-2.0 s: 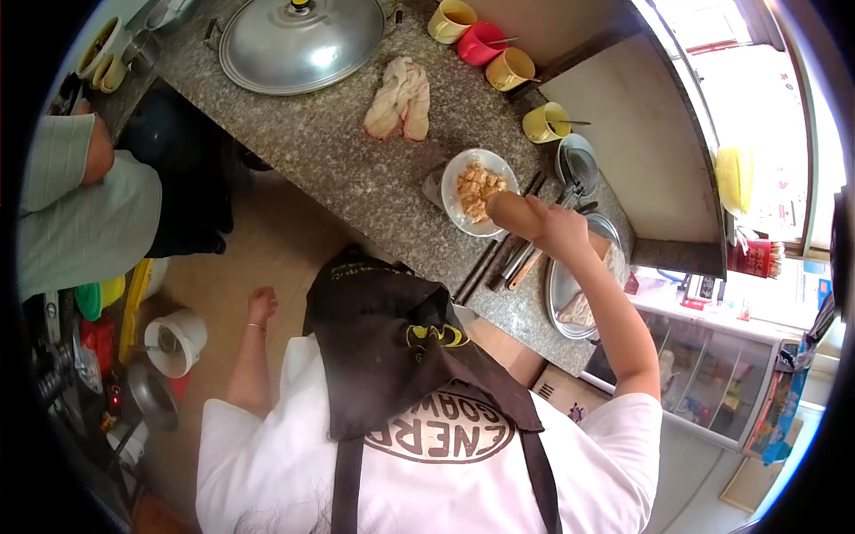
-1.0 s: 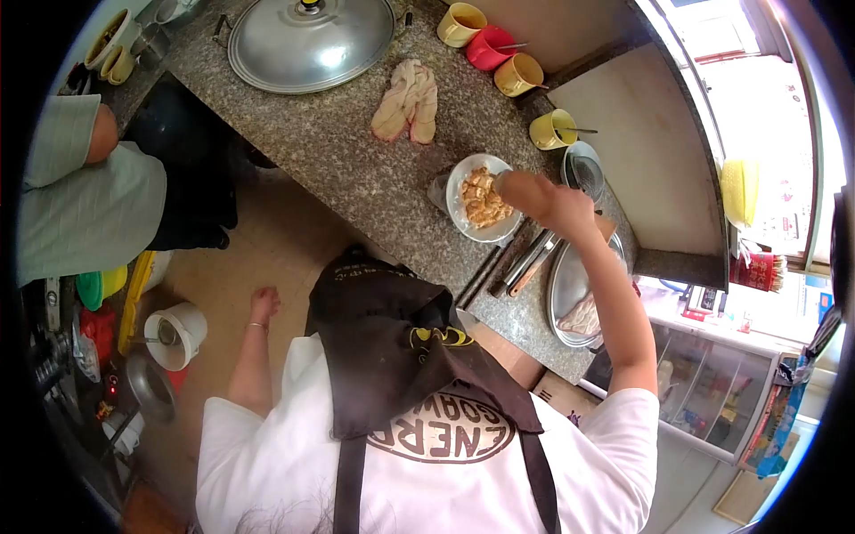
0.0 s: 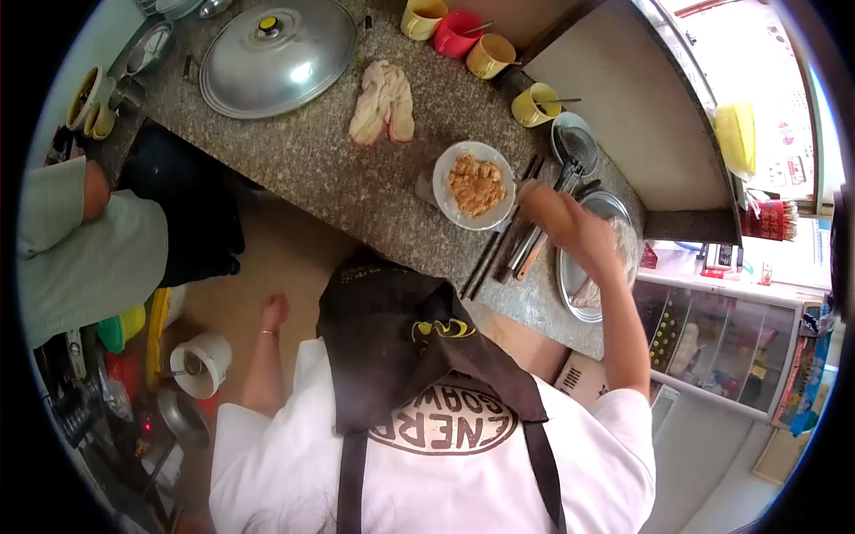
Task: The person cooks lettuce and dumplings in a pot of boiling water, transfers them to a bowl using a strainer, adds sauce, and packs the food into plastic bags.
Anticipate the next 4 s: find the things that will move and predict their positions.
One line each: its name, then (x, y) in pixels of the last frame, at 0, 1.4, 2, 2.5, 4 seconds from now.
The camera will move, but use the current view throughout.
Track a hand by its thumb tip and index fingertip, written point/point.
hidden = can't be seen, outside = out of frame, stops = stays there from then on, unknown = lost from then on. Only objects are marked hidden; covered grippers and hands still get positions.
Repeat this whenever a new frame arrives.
squeeze bottle of brown sauce: (549, 211) (681, 58) (681, 58) hidden hidden
clear plastic bag of dumplings: (474, 186) (474, 186) (475, 187) (495, 183) (499, 188)
left hand: (282, 294)/(283, 298) (421, 177)/(416, 182) (434, 186)/(434, 190) (470, 167)/(470, 168) (470, 170)/(475, 167)
right hand: (562, 242)/(566, 197) (506, 226)/(506, 221) (504, 217)/(500, 215) (541, 190)/(543, 185) (542, 192)/(534, 190)

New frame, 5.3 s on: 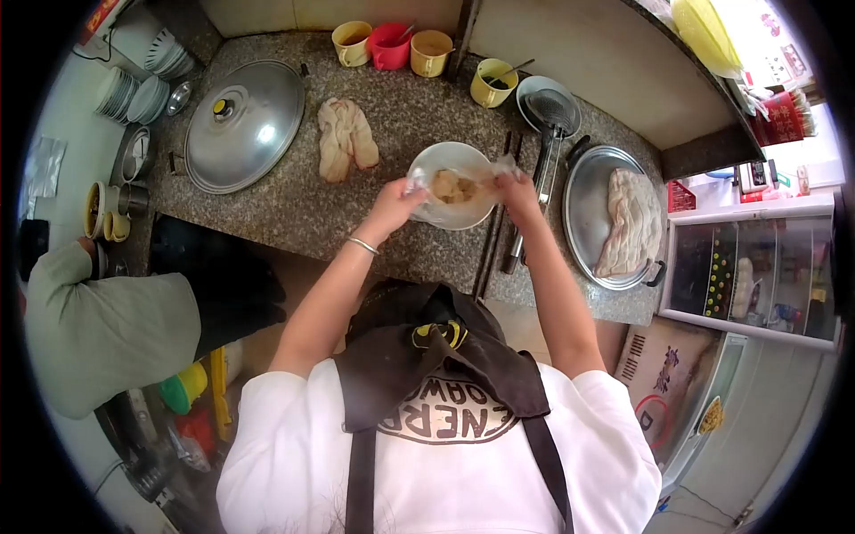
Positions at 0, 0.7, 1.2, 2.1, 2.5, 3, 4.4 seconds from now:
left hand: (425, 193)/(428, 191) (413, 180)/(416, 179) (410, 167)/(417, 166) (384, 132)/(392, 130) (395, 162)/(397, 165) (410, 228)/(408, 215) (341, 250)/(337, 243)
right hand: (496, 180)/(495, 178) (498, 177)/(492, 177) (503, 161)/(492, 166) (538, 162)/(536, 147) (507, 189)/(502, 184) (488, 231)/(496, 215) (502, 193)/(505, 185)

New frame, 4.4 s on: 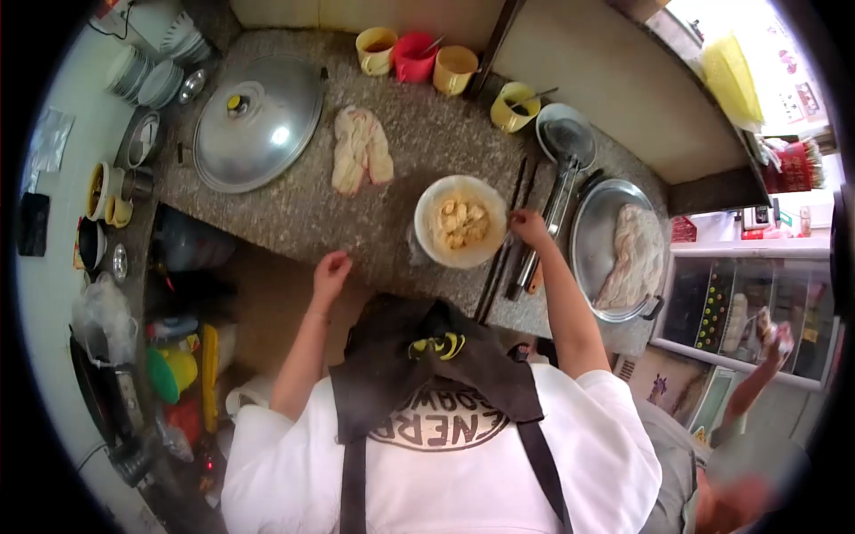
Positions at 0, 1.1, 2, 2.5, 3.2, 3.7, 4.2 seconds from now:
squeeze bottle of brown sauce: hidden (535, 177) (522, 236) (496, 229) (499, 237) (501, 217) (524, 237)
left hand: (348, 264)/(345, 256) (305, 293)/(304, 289) (307, 295)/(307, 291) (306, 306)/(306, 301) (311, 304)/(310, 298) (316, 303)/(316, 298) (319, 301)/(318, 296)
right hand: (513, 220)/(516, 212) (556, 224)/(554, 152) (538, 268)/(520, 216) (517, 257)/(493, 209) (518, 260)/(498, 217) (522, 244)/(498, 201) (542, 262)/(524, 220)

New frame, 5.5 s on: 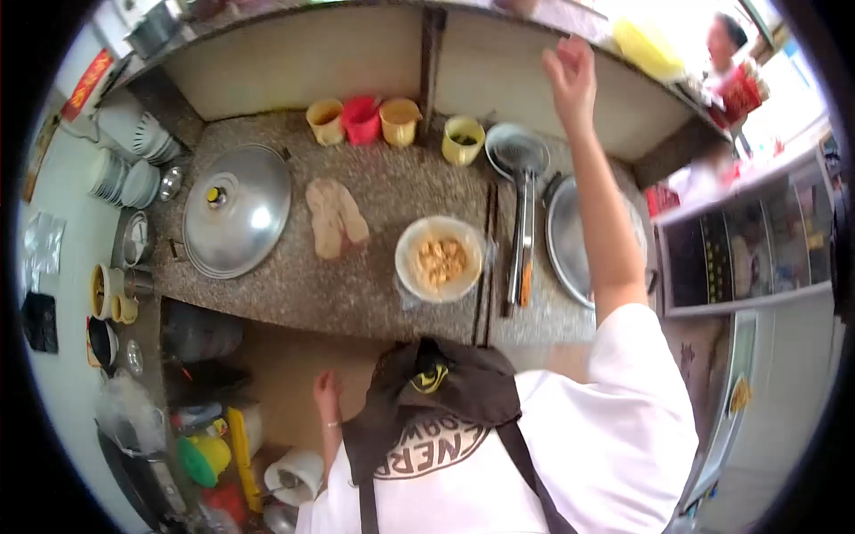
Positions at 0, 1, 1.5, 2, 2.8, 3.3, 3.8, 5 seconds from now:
wire strainer with wooden handle: (528, 218) (666, 247) (703, 287) (643, 280) (659, 284) (650, 283) (632, 304) (639, 281)
round steel pot lid: (588, 243) (588, 243) (610, 234) (434, 217) (339, 275) (354, 271) (342, 282) (353, 262)
white cloth with red stripes: (612, 231) (612, 231) (632, 236) (458, 203) (347, 262) (363, 259) (352, 268) (368, 246)
green lettuce leaves: hidden hidden hidden hidden (629, 287) (629, 287) (629, 287) (642, 231)
left hand: (329, 372)/(327, 369) (609, 255)/(608, 239) (643, 233)/(642, 217) (467, 199)/(457, 168) (335, 265)/(320, 241) (350, 264)/(337, 240) (338, 273)/(326, 250) (354, 253)/(342, 227)
right hand: (545, 65)/(573, 48) (639, 319)/(640, 321) (668, 346)/(665, 343) (636, 299)/(633, 302) (667, 307)/(669, 296) (655, 300)/(658, 301) (647, 321)/(644, 330) (645, 338)/(631, 336)

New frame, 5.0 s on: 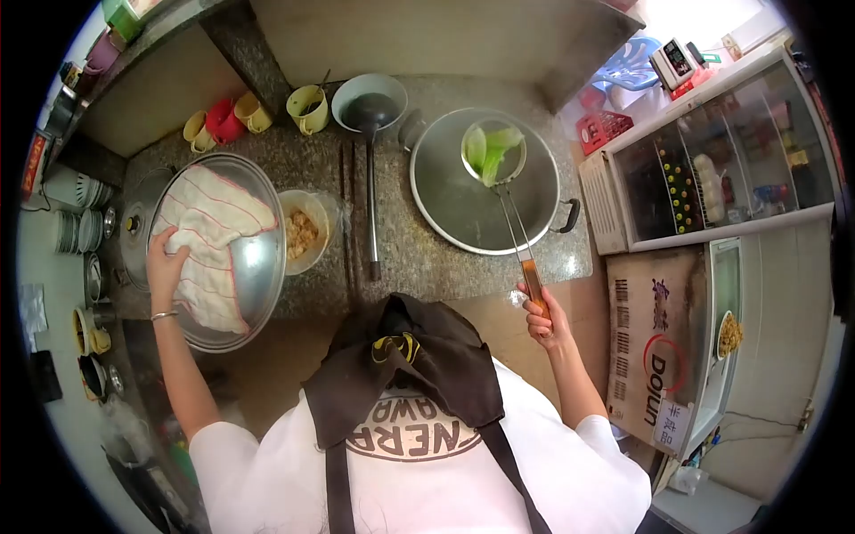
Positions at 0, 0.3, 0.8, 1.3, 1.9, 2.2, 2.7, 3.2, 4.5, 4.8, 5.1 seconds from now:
wire strainer with wooden handle: (512, 216) (506, 214) (496, 219) (497, 218) (496, 221) (478, 213) (340, 235) (510, 194) (515, 235) (552, 213) (525, 244)
round steel pot lid: (216, 252) (214, 256) (211, 262) (208, 269) (201, 282) (194, 292) (191, 299) (195, 294) (208, 296) (212, 281) (210, 285)
white cloth with red stripes: (210, 238) (207, 241) (203, 248) (199, 258) (192, 272) (186, 280) (183, 290) (189, 281) (200, 284) (206, 270) (204, 274)
green lettuce leaves: (492, 151) (489, 152) (465, 164) (463, 168) (462, 175) (444, 158) (293, 235) stops
left hand: (183, 249)/(174, 230) (183, 252)/(173, 234) (179, 257)/(170, 239) (178, 266)/(168, 249) (174, 279)/(165, 262) (169, 286)/(159, 271) (169, 295)/(160, 279) (172, 291)/(162, 276) (178, 296)/(167, 279) (180, 282)/(170, 264) (180, 287)/(170, 269)
right hand: (543, 288)/(521, 287) (535, 280)/(514, 278) (533, 276)/(511, 279) (534, 273)/(513, 277) (531, 271)/(514, 276) (507, 276)/(494, 279) (404, 316)/(409, 289) (511, 261)/(511, 264) (567, 272)/(548, 278) (560, 268)/(559, 262) (530, 270)/(535, 271)

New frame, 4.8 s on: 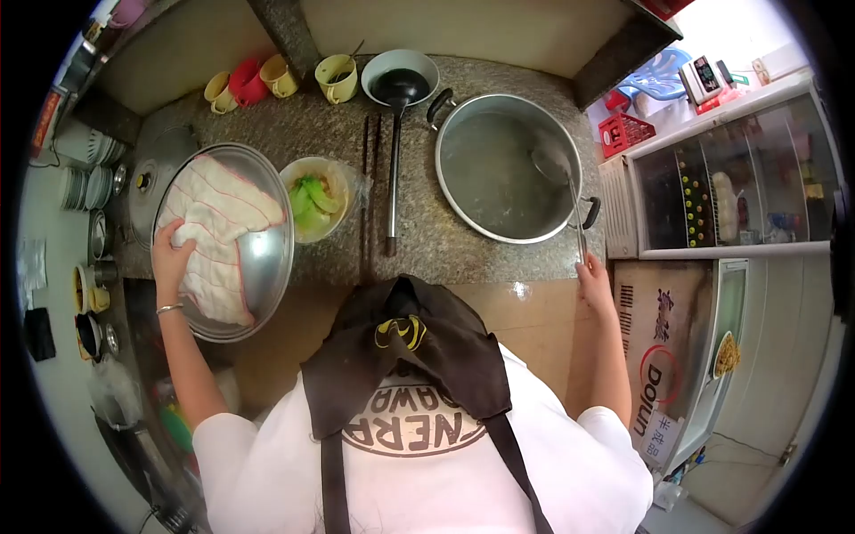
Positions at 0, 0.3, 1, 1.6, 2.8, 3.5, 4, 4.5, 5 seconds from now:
wire strainer with wooden handle: (576, 207) (544, 235) (534, 229) (523, 173) (396, 148) stops
round steel pot lid: (222, 242) (220, 246) (206, 258) (209, 234) (549, 174) (551, 180) (538, 193) (543, 192) (547, 165)
white cloth with red stripes: (216, 230) (215, 234) (199, 246) (205, 220) (558, 176) (554, 176) (544, 181) (546, 180) (550, 164)
left hand: (189, 241)/(179, 222) (188, 246)/(179, 226) (176, 259)/(168, 242) (180, 234)/(173, 211) (552, 168)/(557, 155) (539, 166)/(549, 151) (535, 168)/(546, 152) (535, 168)/(547, 152) (501, 208)/(509, 174)
right hand: (578, 263)/(577, 257) (547, 262)/(552, 264) (561, 269)/(562, 274) (514, 245)/(530, 224) (521, 324)/(518, 320) (517, 315)/(511, 319) (488, 275)/(492, 272) (470, 255)/(475, 251) (442, 310)/(437, 302)

